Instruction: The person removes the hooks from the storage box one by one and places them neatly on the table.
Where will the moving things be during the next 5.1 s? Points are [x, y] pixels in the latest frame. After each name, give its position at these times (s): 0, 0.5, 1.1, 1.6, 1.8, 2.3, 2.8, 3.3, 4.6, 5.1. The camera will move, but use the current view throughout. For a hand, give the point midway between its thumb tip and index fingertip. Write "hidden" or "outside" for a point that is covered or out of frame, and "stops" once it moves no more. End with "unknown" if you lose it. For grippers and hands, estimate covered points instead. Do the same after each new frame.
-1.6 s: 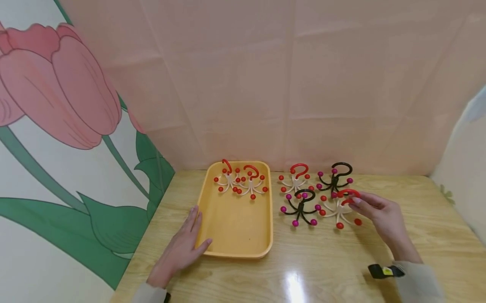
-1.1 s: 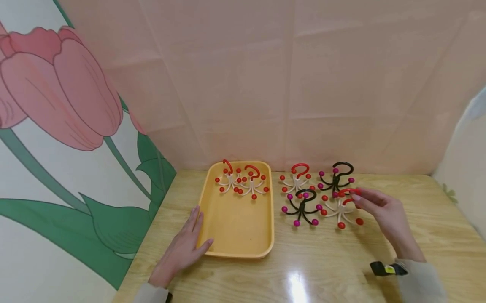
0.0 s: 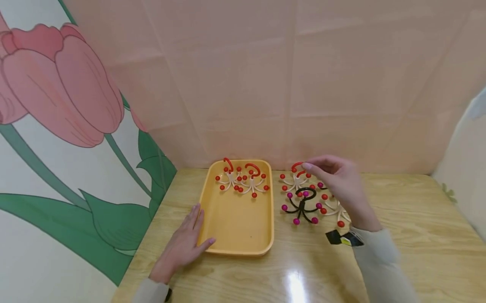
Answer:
cream multi-prong hanger with red hook and ball tips: [253, 181] [253, 181] [253, 181] [253, 181] [253, 182] [253, 181] [252, 177] [253, 173] [307, 220] [312, 236]
right hand: [314, 166] [282, 167] [268, 164] [264, 169] [264, 169] [264, 170] [263, 165] [263, 160] [331, 205] [335, 224]

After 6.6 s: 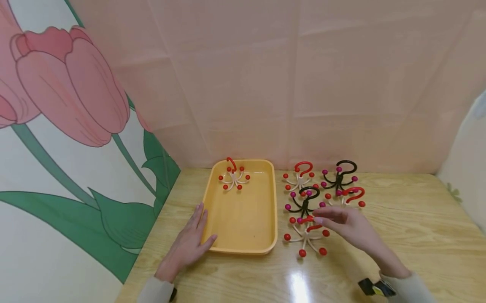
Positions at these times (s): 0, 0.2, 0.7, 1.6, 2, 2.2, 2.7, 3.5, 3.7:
cream multi-prong hanger with red hook and ball tips: [234, 175] [234, 175] [234, 175] [234, 175] [234, 175] [234, 175] [234, 176] [233, 165] [234, 158]
right hand: [324, 216] [321, 206] [285, 183] [245, 157] [246, 157] [246, 162] [241, 169] [242, 156] [242, 147]

